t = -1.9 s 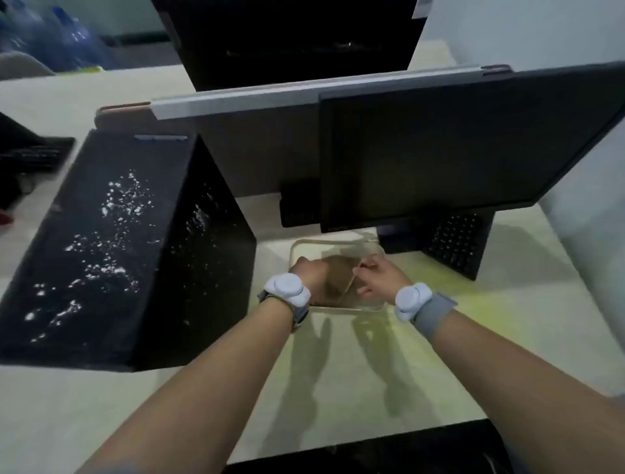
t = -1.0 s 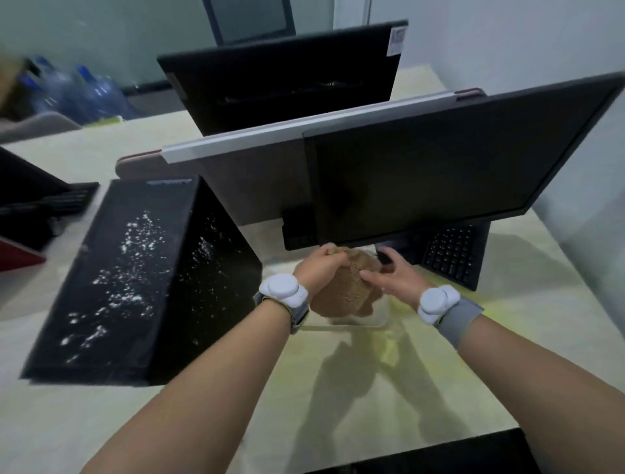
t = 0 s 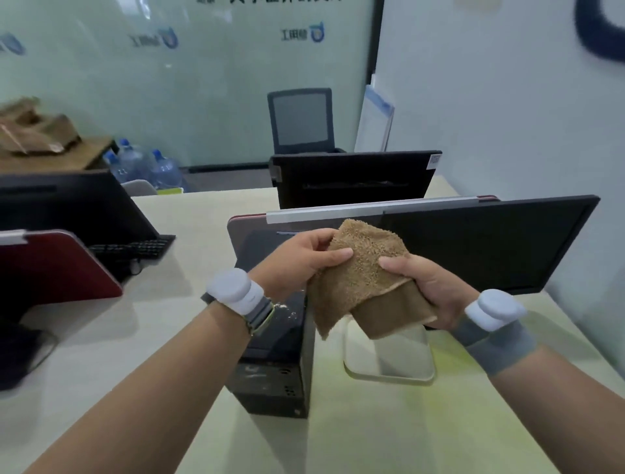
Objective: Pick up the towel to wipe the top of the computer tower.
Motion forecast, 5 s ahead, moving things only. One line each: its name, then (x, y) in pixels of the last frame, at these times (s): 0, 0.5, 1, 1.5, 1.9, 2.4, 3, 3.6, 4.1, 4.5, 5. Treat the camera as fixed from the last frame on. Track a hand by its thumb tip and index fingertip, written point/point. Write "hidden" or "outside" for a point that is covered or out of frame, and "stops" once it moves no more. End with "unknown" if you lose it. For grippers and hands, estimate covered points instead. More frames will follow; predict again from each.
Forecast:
brown towel: (364, 279) (317, 239) (290, 245) (299, 294) (280, 287) (260, 304) (263, 288) (259, 322) (229, 318) (275, 332) (279, 239)
left hand: (350, 253)/(355, 246) (233, 266)/(231, 267) (234, 277)/(232, 285) (233, 278)/(236, 283) stops
right hand: (379, 259)/(353, 258) (320, 231)/(321, 222) (311, 268)/(283, 241) (320, 311)/(284, 292) (310, 303)/(267, 289) (286, 321)/(241, 308) (290, 303)/(252, 294) (293, 333)/(246, 333) (263, 332)/(211, 328) (299, 347)/(258, 344) (299, 252)/(276, 235)

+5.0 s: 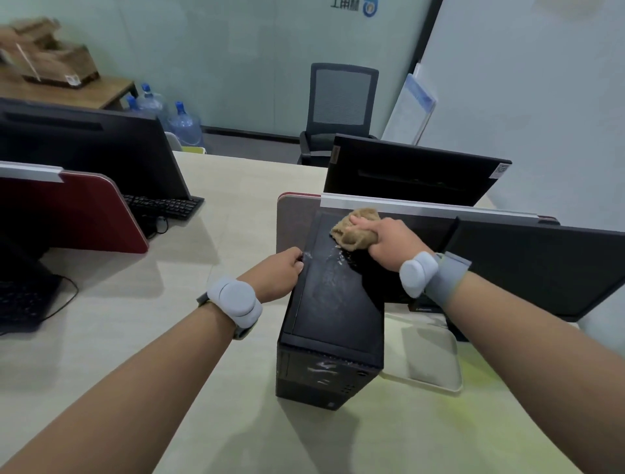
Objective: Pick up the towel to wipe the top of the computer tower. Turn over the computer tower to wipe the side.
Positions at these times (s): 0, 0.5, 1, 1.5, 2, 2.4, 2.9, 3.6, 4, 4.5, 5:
brown towel: (354, 230) (320, 252) (353, 270) (308, 242) (356, 226) (352, 279) (334, 348) (366, 227) (313, 265) (320, 313) (248, 280)
left hand: (297, 261)/(300, 268) (298, 272)/(301, 267) (302, 294)/(295, 283) (298, 294)/(294, 286) (300, 293)/(297, 287) (298, 290)/(300, 294) (319, 295)/(307, 303) (312, 294)/(305, 297) (269, 270)/(291, 293) (263, 231)/(290, 254) (222, 251)/(242, 253)
right hand: (377, 247)/(349, 224) (340, 276)/(308, 248) (372, 292)/(341, 269) (329, 262)/(298, 236) (378, 247)/(353, 219) (374, 309)/(335, 279) (362, 371)/(321, 356) (387, 249)/(360, 222) (328, 289)/(296, 258) (348, 320)/(328, 277) (297, 231)/(309, 237)

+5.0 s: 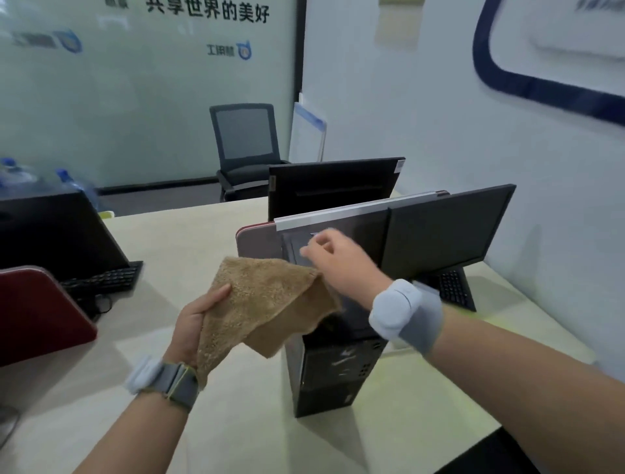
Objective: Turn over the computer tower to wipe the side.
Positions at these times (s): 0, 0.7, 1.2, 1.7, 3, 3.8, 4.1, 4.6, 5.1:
brown towel: (264, 305) (212, 333) (242, 325) (265, 314) (300, 323) (311, 343) (320, 337) (305, 290) (319, 300)
black computer tower: (332, 325) (329, 317) (347, 307) (351, 305) (366, 302) stops
left hand: (233, 288)/(250, 285) (192, 317)/(205, 311) (227, 310)/(234, 312) (258, 300)/(263, 304) (317, 344)/(309, 318) (323, 344)/(310, 322) (341, 350)/(331, 322) (310, 273)/(298, 268) (334, 295)/(328, 275)
right hand: (301, 247)/(305, 251) (286, 262)/(327, 234) (317, 252)/(354, 232) (331, 249)/(367, 234) (357, 247)/(375, 236) (356, 245)/(375, 240) (354, 247)/(377, 238) stops

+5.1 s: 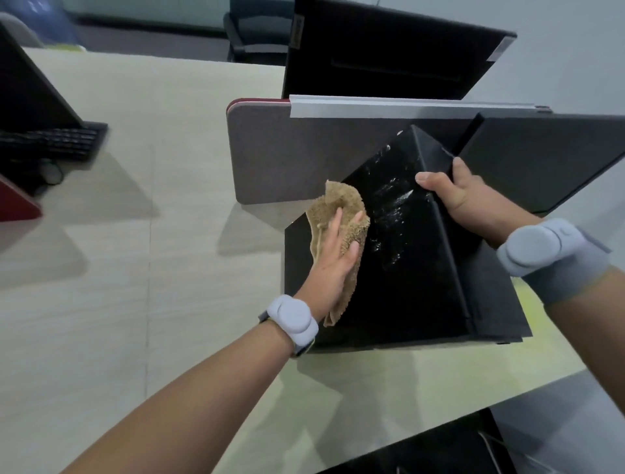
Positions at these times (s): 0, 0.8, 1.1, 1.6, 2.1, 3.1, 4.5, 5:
brown towel: (338, 242) (328, 252) (331, 208) (379, 255) (399, 238) (391, 175) (275, 301) (376, 165)
black computer tower: (403, 251) (397, 260) (401, 259) (403, 256) (396, 260) (398, 260) (390, 259) (391, 261)
left hand: (363, 241)/(361, 208) (349, 245)/(350, 217) (344, 195)/(335, 186) (397, 282)/(412, 236) (427, 278)/(430, 227) (412, 173)/(403, 145) (251, 264)/(269, 256) (402, 180)/(394, 142)
right hand: (418, 173)/(453, 160) (406, 173)/(448, 157) (413, 174)/(451, 158) (417, 173)/(454, 161) (412, 169)/(450, 157) (420, 156)/(447, 155) (415, 156)/(447, 155) (406, 160)/(439, 152)

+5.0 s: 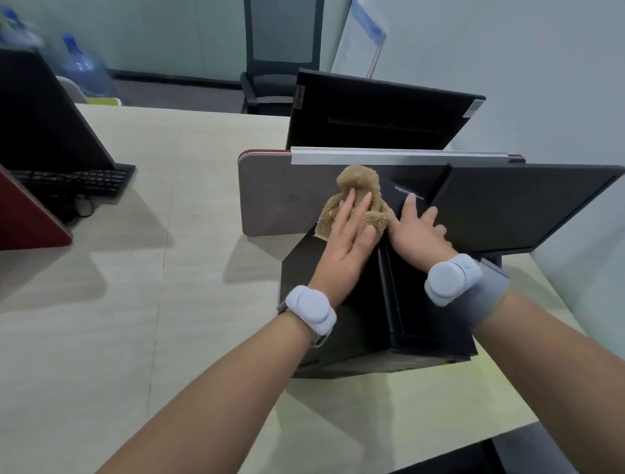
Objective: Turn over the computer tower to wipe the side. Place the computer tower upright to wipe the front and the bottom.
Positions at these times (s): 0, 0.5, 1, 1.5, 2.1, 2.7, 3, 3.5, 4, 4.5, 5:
brown towel: (353, 207) (314, 234) (309, 310) (339, 340) (191, 374) (348, 269) (327, 248) (347, 349) (415, 448) (312, 371) (330, 377)
black computer tower: (376, 288) (377, 286) (366, 285) (361, 287) (328, 292) (333, 310) stops
left hand: (373, 219)/(369, 189) (321, 241)/(310, 227) (316, 299)/(323, 273) (331, 372)/(357, 352) (155, 332)/(197, 320) (264, 210)/(284, 186) (253, 209)/(268, 217) (327, 246)/(329, 226) (332, 290)/(342, 266) (327, 284)/(339, 265) (326, 283)/(339, 266)
right hand: (381, 203)/(412, 196) (387, 202)/(417, 198) (366, 197)/(404, 194) (358, 198)/(400, 191) (305, 205)/(350, 186) (361, 245)/(360, 242) (319, 285)/(318, 237) (367, 387)/(333, 351) (435, 408)/(444, 408) (343, 371)/(348, 357) (376, 366)/(369, 369)

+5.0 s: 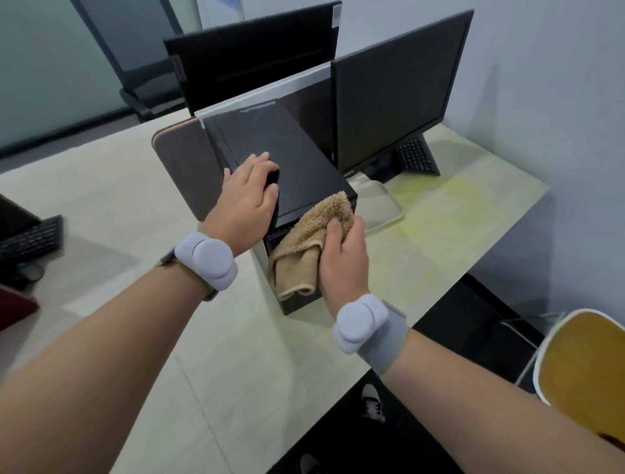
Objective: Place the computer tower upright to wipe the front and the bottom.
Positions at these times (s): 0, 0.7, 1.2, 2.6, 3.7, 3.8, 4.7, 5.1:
brown towel: (308, 244) (276, 256) (314, 294) (294, 251) (353, 143) (349, 146) (312, 180) (265, 196)
black computer tower: (286, 203) (286, 203) (286, 203) (286, 203) (293, 184) (290, 186) (226, 224) (218, 224)
left hand: (269, 181)/(275, 167) (269, 181)/(276, 168) (268, 181)/(277, 167) (272, 182)/(276, 167) (314, 130)/(246, 112) (309, 132)/(242, 114) (193, 157)/(136, 165) (180, 165)/(129, 169)
right hand: (335, 217)/(332, 222) (304, 235)/(303, 231) (332, 265)/(326, 273) (319, 217)/(310, 216) (360, 126)/(345, 123) (357, 129)/(343, 127) (320, 163)/(311, 158) (254, 193)/(250, 185)

